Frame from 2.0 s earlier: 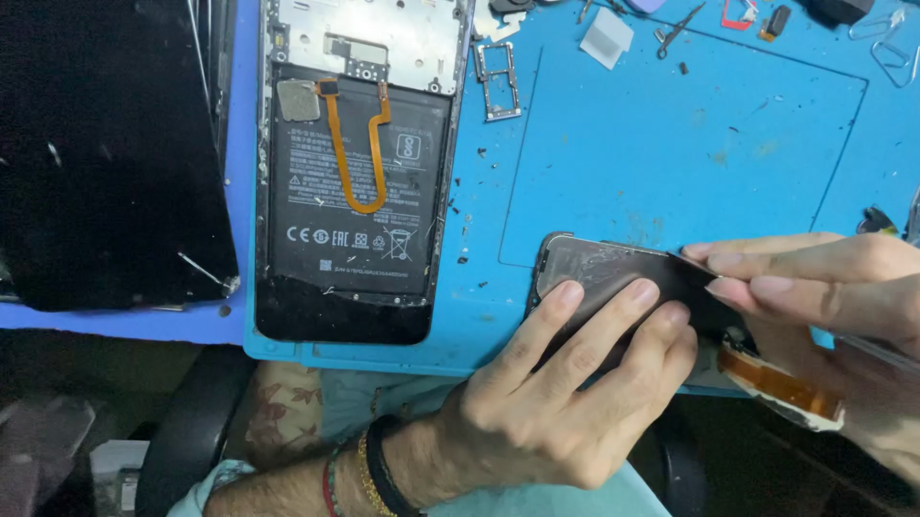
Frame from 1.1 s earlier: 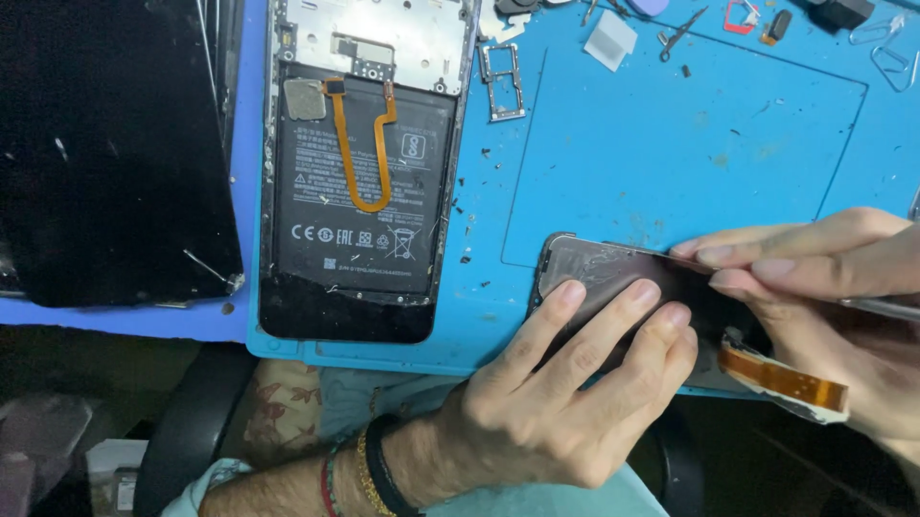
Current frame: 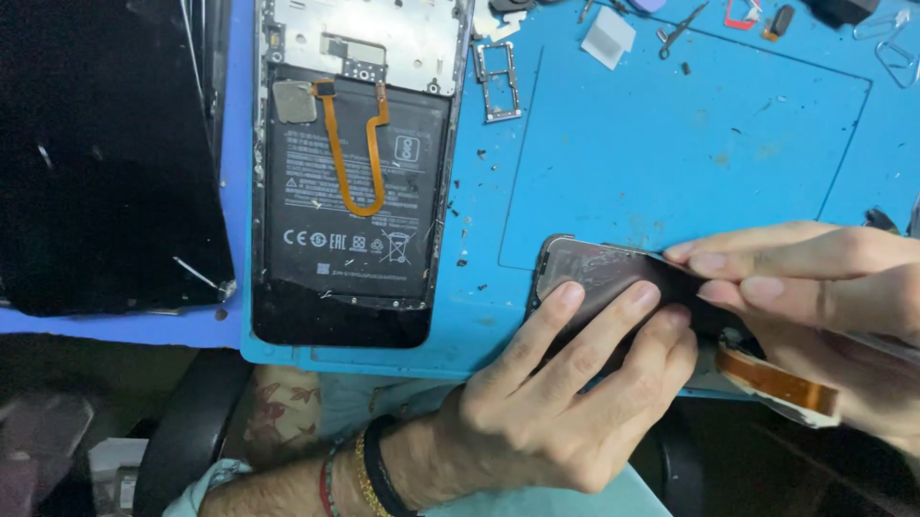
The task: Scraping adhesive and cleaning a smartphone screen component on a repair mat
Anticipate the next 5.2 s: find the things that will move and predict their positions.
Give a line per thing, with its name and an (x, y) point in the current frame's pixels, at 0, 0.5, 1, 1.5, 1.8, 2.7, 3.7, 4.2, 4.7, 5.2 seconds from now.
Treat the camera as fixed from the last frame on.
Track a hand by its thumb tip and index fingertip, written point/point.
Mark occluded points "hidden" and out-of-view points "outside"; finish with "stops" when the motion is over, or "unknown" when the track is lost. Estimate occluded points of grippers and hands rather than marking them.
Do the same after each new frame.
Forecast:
metal scraper tool: (857, 337) (853, 340) (868, 344) (866, 350) (866, 346) (873, 348) (868, 344) (849, 323) (834, 317) (834, 327)
left hand: (678, 368)/(694, 330) (678, 368)/(694, 334) (682, 350)/(686, 334) (685, 361)/(692, 334) (681, 370)/(693, 335) (688, 365)/(698, 331) (695, 361)/(695, 344) (676, 375)/(684, 343) (677, 377)/(685, 330) (669, 386)/(686, 334)
right hand: (750, 319)/(727, 284) (743, 304)/(713, 283) (760, 316)/(749, 283) (766, 340)/(744, 282) (757, 324)/(716, 276) (769, 316)/(697, 256) (738, 294)/(674, 256) (732, 280)/(708, 273) (716, 270)/(704, 269) (724, 289)/(694, 273)

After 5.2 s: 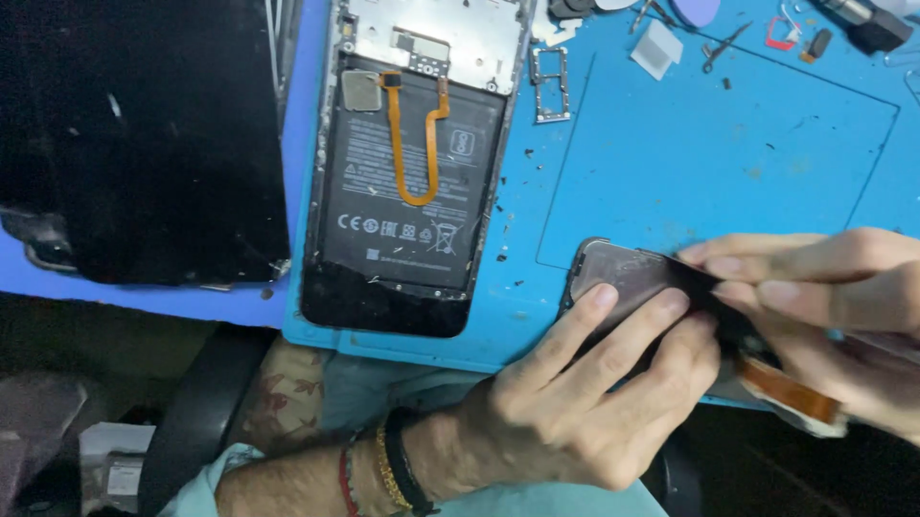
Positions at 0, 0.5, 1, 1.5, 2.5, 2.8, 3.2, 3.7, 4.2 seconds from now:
metal scraper tool: (860, 336) (750, 245) (690, 303) (666, 222) (856, 275) (841, 224) (790, 266) (768, 256) (780, 253)
left hand: (707, 381)/(721, 334) (698, 391)/(715, 349) (701, 400)/(718, 343) (704, 397)/(728, 345) (715, 364)/(721, 354) (716, 352)/(719, 337) (708, 341)/(713, 332) (707, 357)/(718, 323) (709, 355)/(715, 327)
right hand: (752, 296)/(723, 279) (687, 245)/(671, 207) (686, 224)/(661, 232) (679, 230)/(680, 202) (909, 307)/(825, 216) (811, 230)/(762, 211) (802, 261)/(802, 250) (738, 241)/(694, 250) (772, 250)/(786, 240)

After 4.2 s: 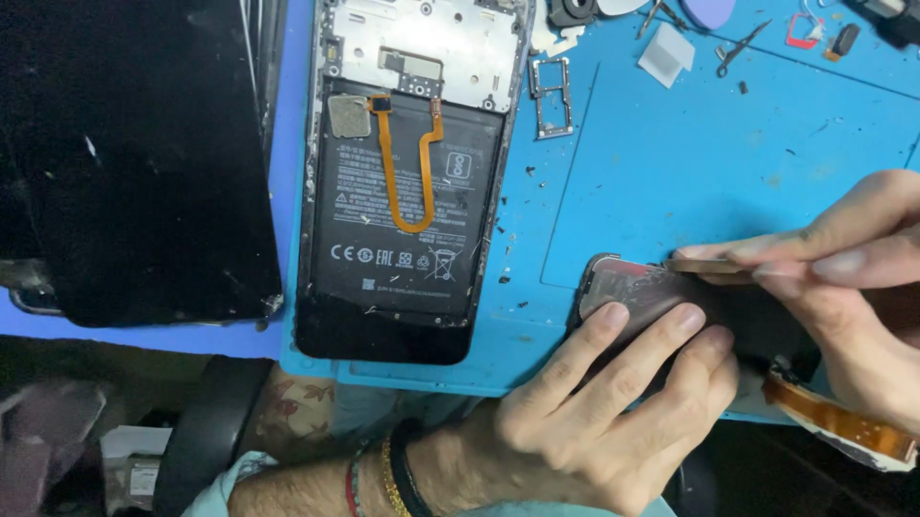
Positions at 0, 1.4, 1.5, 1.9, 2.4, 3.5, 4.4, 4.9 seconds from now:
metal scraper tool: (805, 269) (809, 280) (805, 258) (816, 275) (814, 274) (831, 273) (857, 283) (852, 280)
left hand: (730, 383)/(735, 350) (729, 395)/(735, 358) (730, 377)/(732, 361) (731, 389)/(739, 359) (739, 396)/(740, 362) (746, 391)/(743, 360) (738, 401)/(744, 360) (737, 398)/(741, 365)
right hand: (796, 265)/(811, 254) (797, 281)/(834, 273) (794, 245)/(767, 231) (766, 247)/(737, 278) (758, 257)/(793, 274) (775, 273)/(705, 265) (747, 266)/(779, 287) (742, 259)/(798, 277)

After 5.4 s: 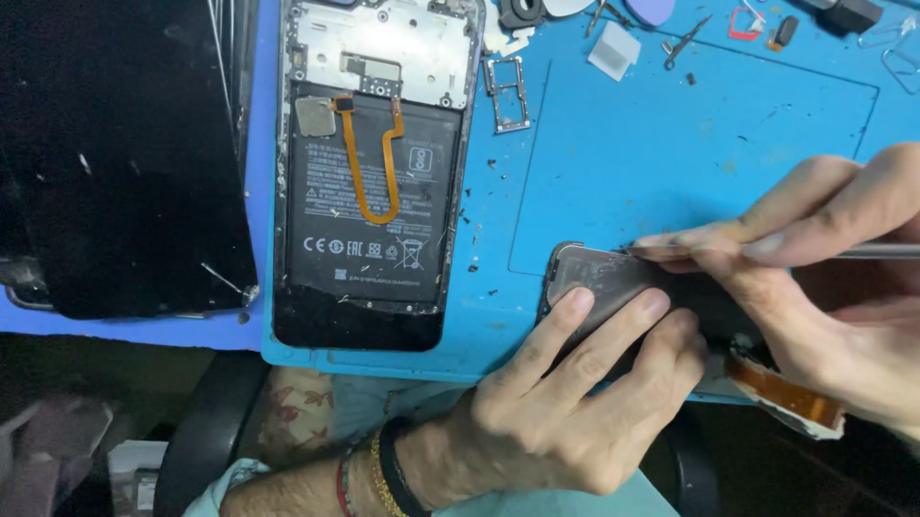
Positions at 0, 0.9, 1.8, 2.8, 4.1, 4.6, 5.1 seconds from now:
metal scraper tool: (805, 251) (826, 268) (822, 257) (834, 254) (832, 258) (840, 263) (840, 265)
left hand: (696, 370)/(703, 339) (695, 366)/(708, 342) (696, 353)/(707, 341) (705, 358)/(712, 340) (709, 348)/(711, 339) (707, 348)/(708, 341) (709, 357)/(715, 343)
right hand: (707, 242)/(769, 245) (729, 261)/(794, 259) (725, 241)/(684, 250) (761, 269)/(777, 242) (734, 250)/(799, 252) (737, 239)/(722, 266) (745, 258)/(775, 265)

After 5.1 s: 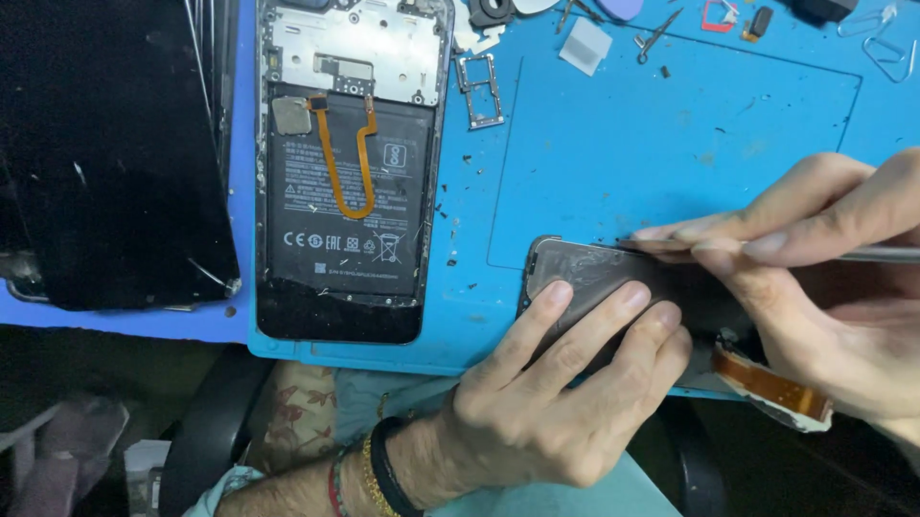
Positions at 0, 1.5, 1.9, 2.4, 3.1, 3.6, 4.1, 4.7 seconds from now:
metal scraper tool: (805, 251) (821, 252) (828, 247) (833, 249) (832, 243) (831, 246) (841, 252) (839, 243)
right hand: (713, 247)/(743, 253) (710, 247)/(773, 246) (718, 254)/(775, 246) (715, 259)/(781, 249) (722, 245)/(787, 238) (712, 251)/(776, 241) (736, 256)/(793, 240) (751, 250)/(783, 223)

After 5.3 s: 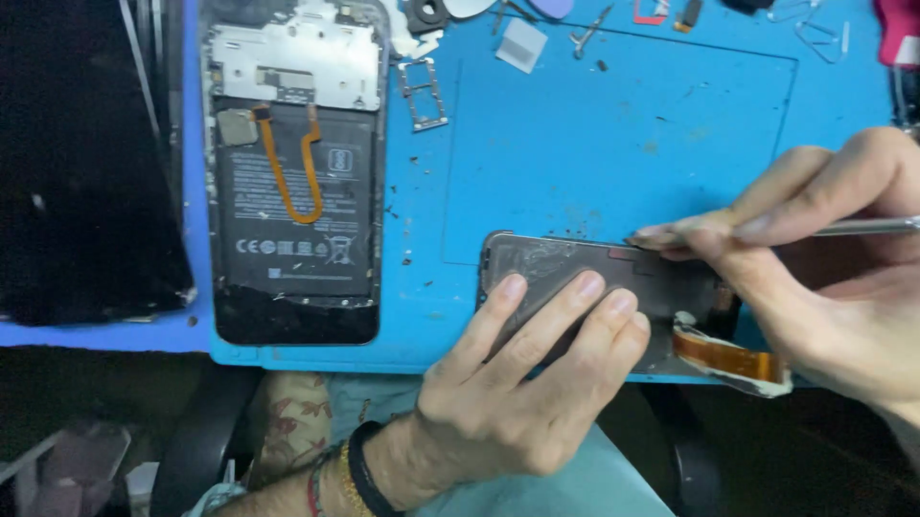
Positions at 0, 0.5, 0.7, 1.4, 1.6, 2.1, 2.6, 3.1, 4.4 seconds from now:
metal scraper tool: (798, 231) (759, 216) (685, 201) (667, 199) (675, 203) (668, 202) (651, 199) stops
left hand: (637, 331)/(643, 321) (634, 347)/(643, 325) (620, 352)/(635, 317) (600, 351)/(618, 307) (588, 356)/(618, 303) (592, 362)/(621, 308) (598, 363)/(621, 303) (594, 355)/(619, 306) (605, 365)/(627, 305)
right hand: (691, 229)/(760, 225) (654, 230)/(720, 212) (594, 217)/(642, 205) (594, 199)/(657, 191) (599, 191)/(655, 205) (590, 195)/(658, 203) (568, 204)/(632, 196) (564, 209)/(628, 201) (568, 217)/(621, 209)

